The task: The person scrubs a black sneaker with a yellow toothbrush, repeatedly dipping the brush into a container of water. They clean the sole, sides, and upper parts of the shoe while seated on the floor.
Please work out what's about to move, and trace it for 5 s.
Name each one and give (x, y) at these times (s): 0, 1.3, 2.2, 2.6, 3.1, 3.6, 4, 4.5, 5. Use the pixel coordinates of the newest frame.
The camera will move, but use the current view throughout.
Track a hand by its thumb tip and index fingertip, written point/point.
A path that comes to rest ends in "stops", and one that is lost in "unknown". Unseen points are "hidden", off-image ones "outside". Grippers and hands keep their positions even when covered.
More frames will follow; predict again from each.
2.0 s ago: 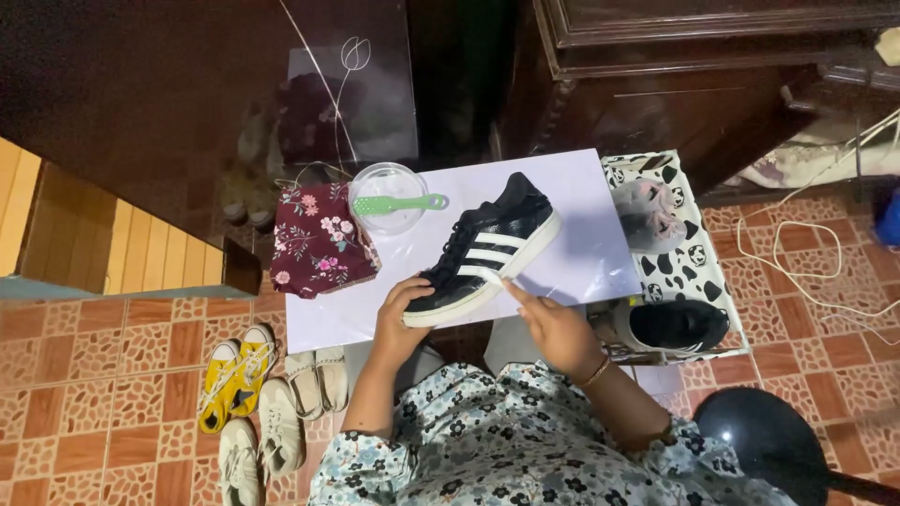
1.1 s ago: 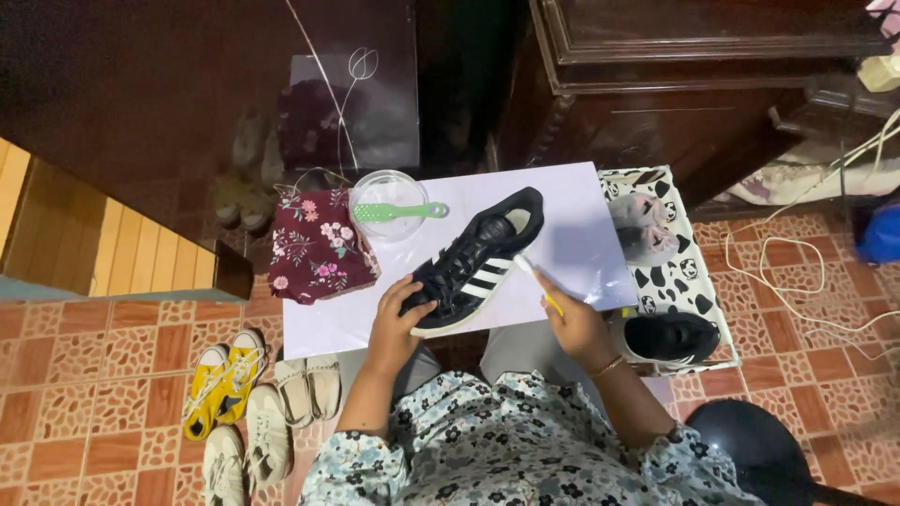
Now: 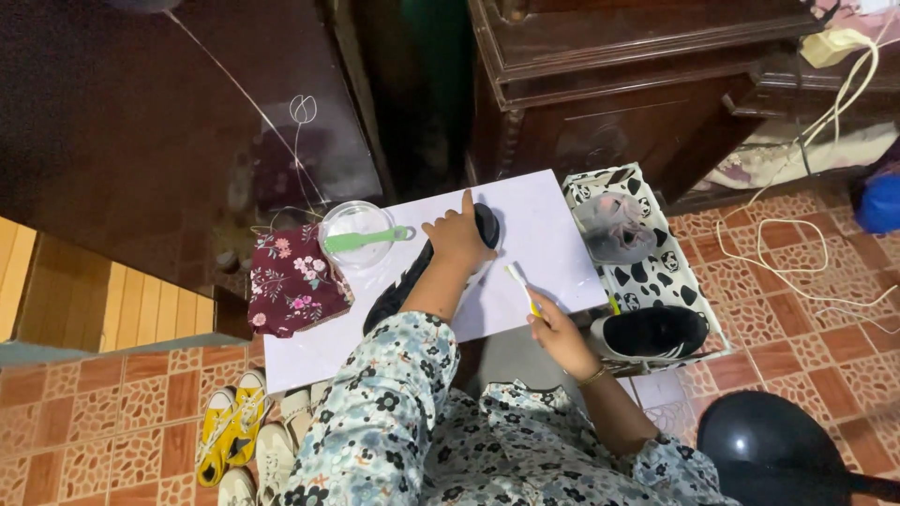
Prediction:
black sneaker with white stripes: (411, 284) (467, 269) (373, 347) (399, 338) (428, 292) (425, 287) (419, 284) (408, 278) (401, 276)
yellow and white toothbrush: (530, 297) (495, 318) (409, 224) (389, 212) (508, 304) (510, 310) (455, 332) (479, 325) (480, 326)
left hand: (491, 259)/(465, 193) (478, 307)/(419, 254) (403, 379)/(317, 336) (421, 370)/(355, 325) (452, 321)/(398, 275) (450, 315)/(388, 278) (437, 318)/(385, 274) (431, 317)/(373, 266) (426, 317)/(368, 260)
right hand: (530, 317)/(526, 290) (519, 339)/(501, 313) (425, 236)/(416, 221) (406, 215)/(401, 212) (509, 330)/(510, 297) (521, 329)/(504, 292) (491, 364)/(466, 336) (491, 344)/(475, 319) (489, 348)/(476, 319)

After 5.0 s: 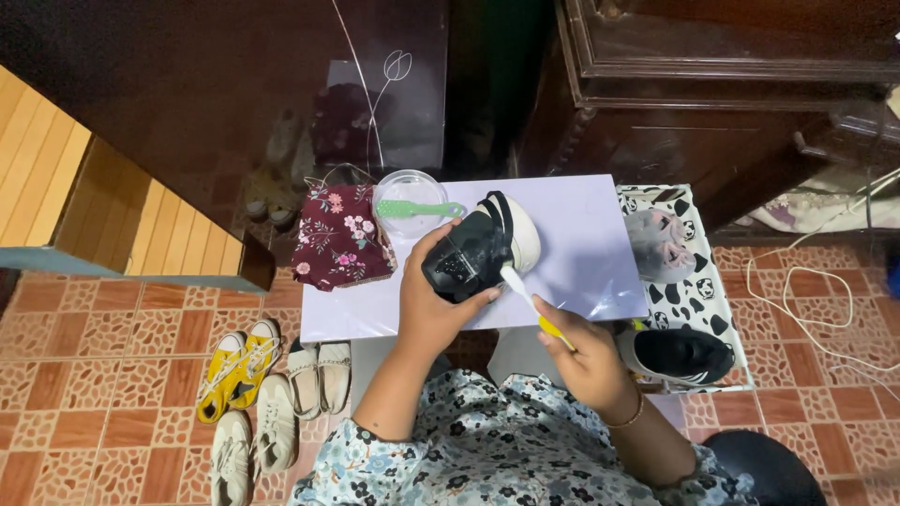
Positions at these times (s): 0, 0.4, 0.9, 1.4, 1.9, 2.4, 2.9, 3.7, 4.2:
black sneaker with white stripes: (481, 249) (481, 250) (477, 247) (498, 264) (551, 288) (559, 262) (515, 253) (516, 248) (510, 247)
yellow and white toothbrush: (539, 313) (537, 282) (513, 313) (549, 311) (625, 311) (616, 324) (557, 314) (511, 341) (516, 322)
left hand: (499, 293)/(450, 226) (489, 299)/(447, 230) (484, 294)/(445, 224) (495, 309)/(462, 253) (551, 322)/(548, 282) (562, 311)/(580, 301) (501, 321)/(489, 265) (458, 285)/(458, 279) (455, 286)/(458, 283)
right hand: (544, 337)/(537, 306) (542, 305)/(539, 270) (523, 336)/(513, 304) (552, 333)/(537, 297) (646, 345)/(630, 298) (626, 346)/(611, 304) (555, 333)/(558, 297) (521, 363)/(503, 334) (532, 344)/(518, 319)

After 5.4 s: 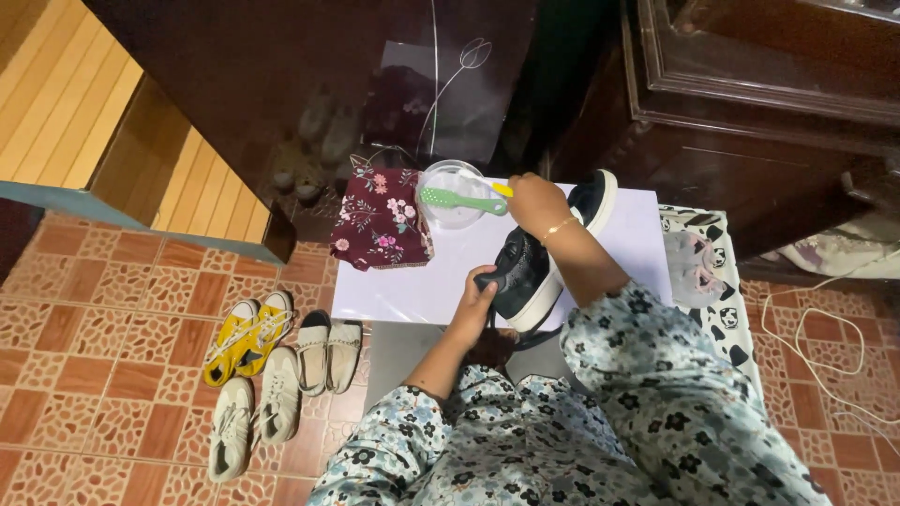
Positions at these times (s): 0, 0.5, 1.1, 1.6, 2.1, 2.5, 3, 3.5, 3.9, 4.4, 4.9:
black sneaker with white stripes: (533, 267) (553, 247) stops
yellow and white toothbrush: (495, 187) (546, 321) (531, 339) (539, 341) (549, 341) (536, 350) (524, 344) (519, 345) (538, 323) (530, 331) (540, 305)
right hand: (511, 201)/(512, 192) (566, 348)/(556, 335) (545, 359)/(538, 352) (552, 361)/(548, 351) (562, 363)/(559, 353) (548, 367)/(546, 357) (538, 364)/(534, 354) (531, 363)/(528, 353) (550, 344)/(546, 336) (544, 349)/(539, 340) (551, 323)/(546, 317)

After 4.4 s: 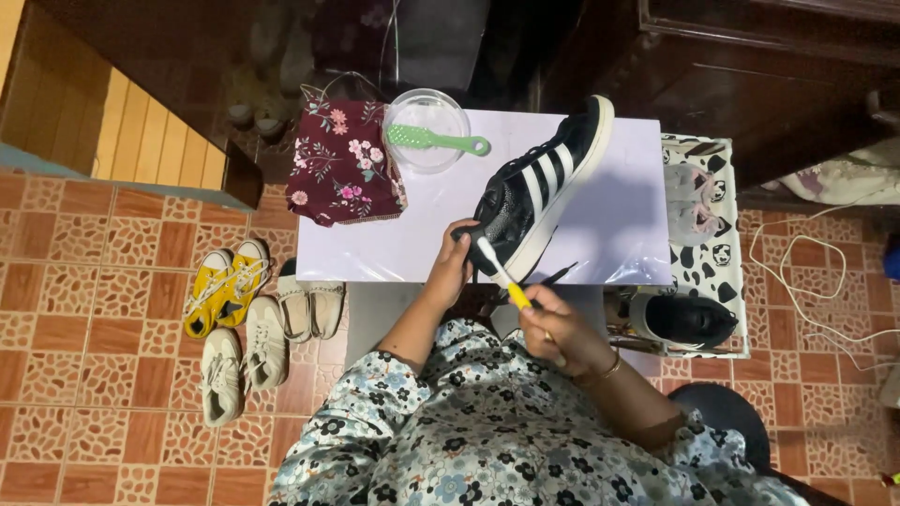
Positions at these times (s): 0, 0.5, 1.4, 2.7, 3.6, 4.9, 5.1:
yellow and white toothbrush: (513, 288) (524, 261) (538, 274) (506, 304) (513, 300) (523, 261) (585, 198)
right hand: (528, 308)/(523, 297) (536, 281)/(531, 274) (548, 295)/(542, 290) (518, 325)/(515, 318) (524, 321)/(520, 313) (540, 282)/(542, 276) (596, 224)/(601, 222)

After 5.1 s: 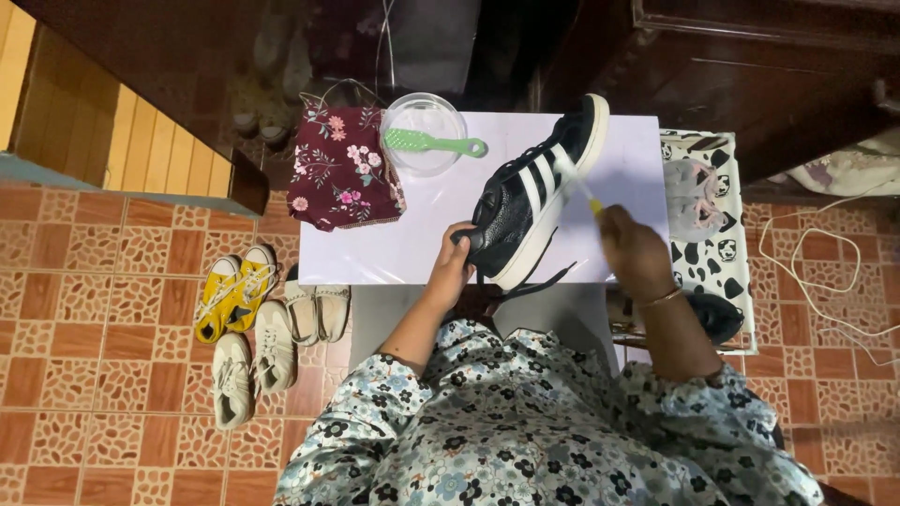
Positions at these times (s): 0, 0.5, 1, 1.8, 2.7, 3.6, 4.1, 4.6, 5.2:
black sneaker with white stripes: (534, 190) (536, 191) (535, 191) (541, 192) (537, 188) (506, 187) (524, 187) (536, 225) (519, 231)
yellow and white toothbrush: (588, 198) (588, 188) (563, 196) (521, 265) (513, 279) (575, 209) (549, 265) (611, 231) (591, 236)
left hand: (466, 233)/(479, 227) (468, 234)/(478, 229) (469, 232)/(479, 227) (441, 236)/(480, 230) (445, 234)/(481, 227) (449, 233)/(457, 224) (480, 239)/(468, 222) (480, 264)/(468, 250) (476, 286)/(446, 229)
right hand: (599, 225)/(604, 222) (599, 213)/(605, 217) (573, 212)/(585, 219) (533, 292)/(540, 280) (529, 302)/(535, 291) (590, 226)/(590, 220) (566, 284)/(558, 275) (612, 259)/(617, 225) (602, 267)/(594, 242)

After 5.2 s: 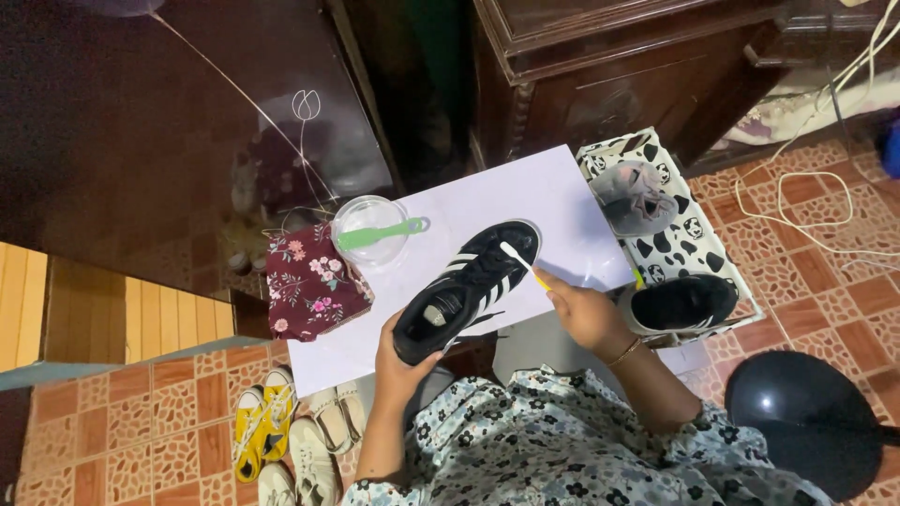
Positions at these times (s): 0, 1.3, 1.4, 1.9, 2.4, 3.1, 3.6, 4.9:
black sneaker with white stripes: (468, 288) (466, 271) (462, 269) (467, 279) (468, 287) stops
yellow and white toothbrush: (533, 271) (554, 244) (549, 244) (510, 251) (510, 252) (535, 240) (539, 233) (501, 253)
left hand: (446, 350)/(406, 308) (443, 337)/(425, 303) (432, 332)/(427, 307) (429, 340)/(439, 331) stops
right hand: (551, 295)/(539, 275) (568, 267)/(555, 238) (561, 267)/(547, 235) (524, 273)/(514, 248) (532, 274)/(518, 246) (546, 263)/(541, 246) (554, 255)/(543, 227) (522, 283)/(504, 252)

